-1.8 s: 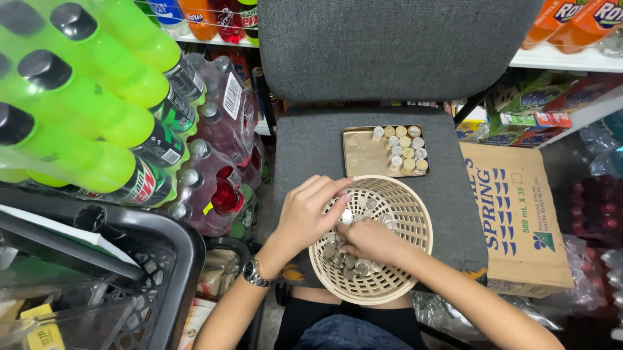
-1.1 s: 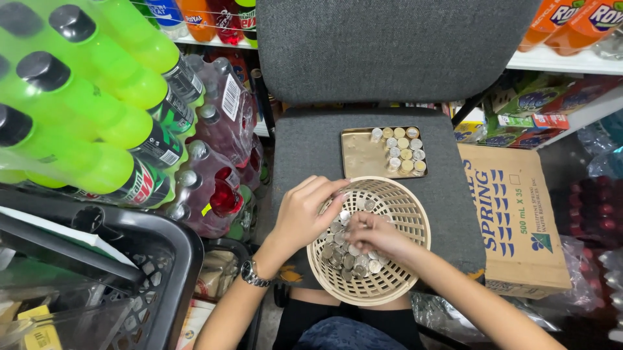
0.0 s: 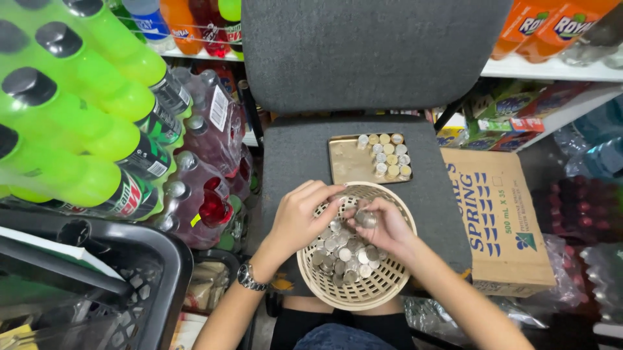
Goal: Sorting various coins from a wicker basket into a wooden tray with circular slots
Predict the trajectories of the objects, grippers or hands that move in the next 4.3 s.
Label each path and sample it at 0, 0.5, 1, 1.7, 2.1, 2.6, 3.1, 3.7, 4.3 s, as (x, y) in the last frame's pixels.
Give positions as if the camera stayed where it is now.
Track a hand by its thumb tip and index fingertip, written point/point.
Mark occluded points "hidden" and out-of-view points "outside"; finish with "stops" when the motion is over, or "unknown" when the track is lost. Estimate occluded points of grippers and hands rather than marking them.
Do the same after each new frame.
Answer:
left hand: (340, 200)/(345, 191) (337, 182)/(337, 173) (342, 186)/(344, 176) (351, 203)/(354, 191) (351, 203)/(354, 193) (367, 222)/(367, 190) (380, 229)/(372, 191) stops
right hand: (364, 206)/(361, 210) (372, 209)/(363, 207) (374, 244)/(364, 235) (351, 240)/(348, 235) (363, 198)/(355, 205) (413, 189)/(357, 197) (419, 193)/(361, 199) stops

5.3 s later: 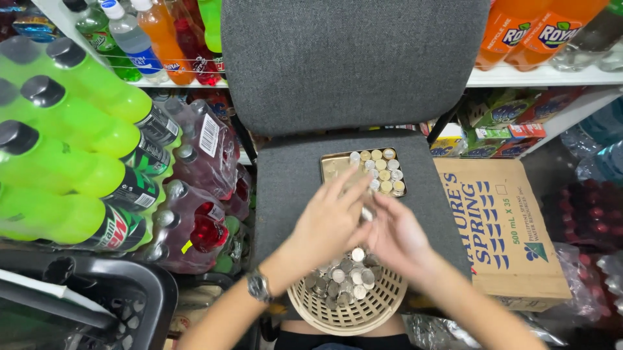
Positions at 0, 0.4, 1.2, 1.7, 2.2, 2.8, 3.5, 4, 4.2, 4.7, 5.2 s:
stack of silver coins: (366, 213) hidden hidden (344, 174) (351, 174) (355, 173) (357, 166) stops
left hand: (371, 223)/(363, 200) (378, 166)/(378, 153) (333, 168)/(331, 150) (330, 166)/(331, 153) (345, 187)/(342, 167) (351, 183)/(344, 178) (355, 181)/(348, 178) (355, 187)/(351, 175) (351, 180)/(348, 171) (350, 163)/(347, 164) (323, 168)/(336, 165)
right hand: (381, 190)/(353, 188) (365, 178)/(353, 176) (347, 185)/(348, 177) (350, 181)/(351, 177) (389, 141)/(384, 127) (406, 177)/(408, 168) (410, 177)/(410, 166) (421, 196)/(422, 184) (426, 203)/(428, 190) (431, 212)/(431, 200) (378, 238)/(373, 227)

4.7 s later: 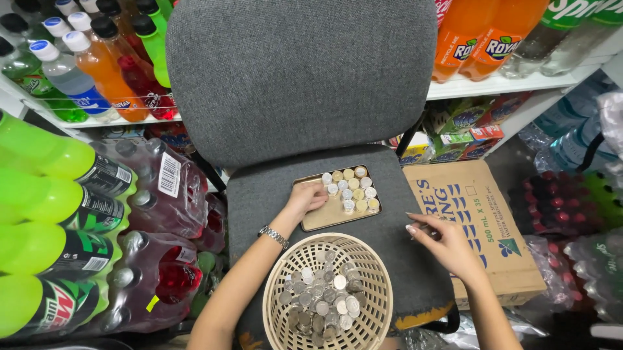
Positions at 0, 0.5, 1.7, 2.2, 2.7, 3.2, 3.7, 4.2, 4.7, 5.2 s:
handful of silver coins: hidden hidden hidden hidden (325, 274) (322, 269) (344, 266) (337, 266) (334, 270) (331, 274)
left hand: (325, 185)/(323, 185) (297, 199)/(310, 193) (278, 250)/(285, 220) (316, 261)/(315, 237) (292, 267)/(294, 249) (313, 275)/(317, 273) (321, 278)/(321, 272) (307, 278)/(309, 264) (298, 268)/(293, 245) (293, 274)/(292, 257)
right hand: (410, 232)/(409, 218) (361, 266)/(355, 255) (346, 282)/(341, 271) (320, 312)/(321, 295) (324, 278)/(321, 272) (327, 273)/(323, 258) (341, 254)/(337, 254) (336, 246)/(310, 240) (356, 270)/(354, 265) (358, 262)/(357, 267)

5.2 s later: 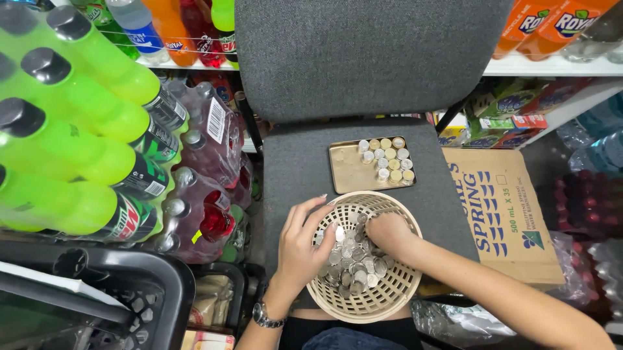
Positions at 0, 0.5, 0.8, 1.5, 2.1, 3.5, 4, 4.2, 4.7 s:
handful of silver coins: (366, 230) (363, 233) (366, 225) (378, 227) (374, 225) (402, 221) hidden hidden hidden
left hand: (333, 223)/(334, 207) (349, 233)/(350, 231) (360, 232)/(351, 240) (339, 210)/(335, 207) (354, 210)/(351, 209) (321, 244)/(323, 220) (309, 235)/(319, 217) (307, 231)/(318, 219) (307, 227)/(317, 219)
right hand: (382, 230)/(381, 235) (363, 237)/(361, 244) (371, 216)/(387, 237) (368, 207)/(356, 203) (401, 189)/(351, 192) (397, 188)/(387, 195) (371, 228)/(368, 220) (375, 239)/(368, 228) (371, 248)/(370, 236)

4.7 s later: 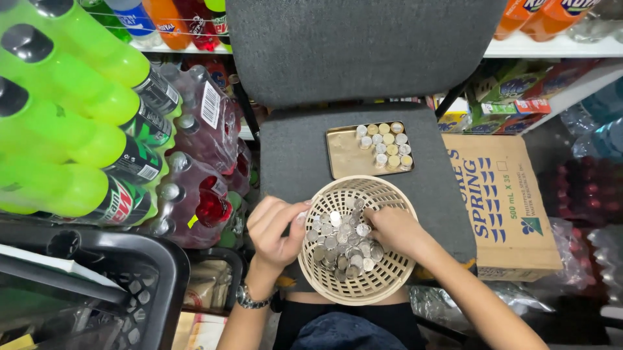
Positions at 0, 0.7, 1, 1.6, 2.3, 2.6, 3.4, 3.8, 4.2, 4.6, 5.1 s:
handful of silver coins: hidden hidden (359, 211) (369, 214) (367, 218) (369, 223) (370, 216) (370, 212) (375, 219) (388, 218) (404, 216)
left hand: (301, 214)/(312, 206) (320, 209)/(327, 206) (356, 223)/(351, 210) (340, 205)/(337, 201) (348, 221)/(351, 215) (323, 206)/(329, 196) (321, 208)/(326, 199) (318, 206)/(323, 198) (315, 206)/(322, 197) (322, 209)/(329, 202) (339, 213)/(343, 208)
right hand: (369, 236)/(368, 224) (351, 222)/(353, 224) (364, 203)/(362, 223) (365, 191)/(355, 199) (397, 183)/(346, 189) (387, 198)/(353, 199) (349, 249)/(358, 245) (361, 210)/(353, 202) (365, 196)/(352, 205) (380, 249)/(377, 238) (368, 237)/(372, 239)

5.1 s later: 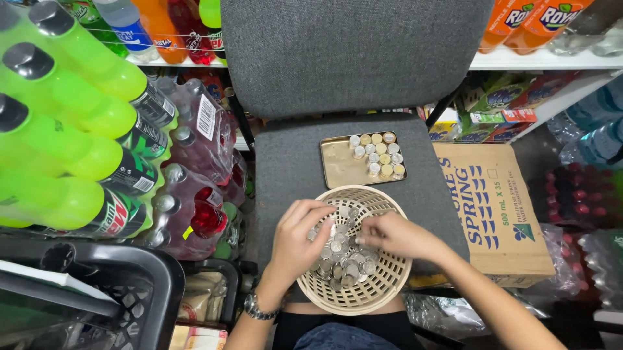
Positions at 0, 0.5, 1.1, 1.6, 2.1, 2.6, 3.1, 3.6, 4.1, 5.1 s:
handful of silver coins: (397, 221) (413, 219) (419, 221) (414, 220) (388, 215) (368, 217) (384, 215) (395, 220) (393, 219) (387, 217)
left hand: (332, 218)/(336, 213) (365, 246)/(366, 244) (373, 242)/(378, 242) (368, 238)/(368, 227) (382, 202)/(374, 189) (378, 234)/(372, 193) (376, 207)/(376, 175) (394, 222)/(392, 187) (385, 222)/(390, 189) (385, 225)/(382, 188)
right hand: (362, 242)/(366, 244) (405, 210)/(399, 200) (416, 208)/(408, 203) (421, 197)/(397, 194) (402, 187)/(369, 185) (368, 199)/(354, 197) (414, 184)/(358, 188) (440, 188)/(372, 193) (437, 191)/(373, 192) (431, 190)/(372, 189)

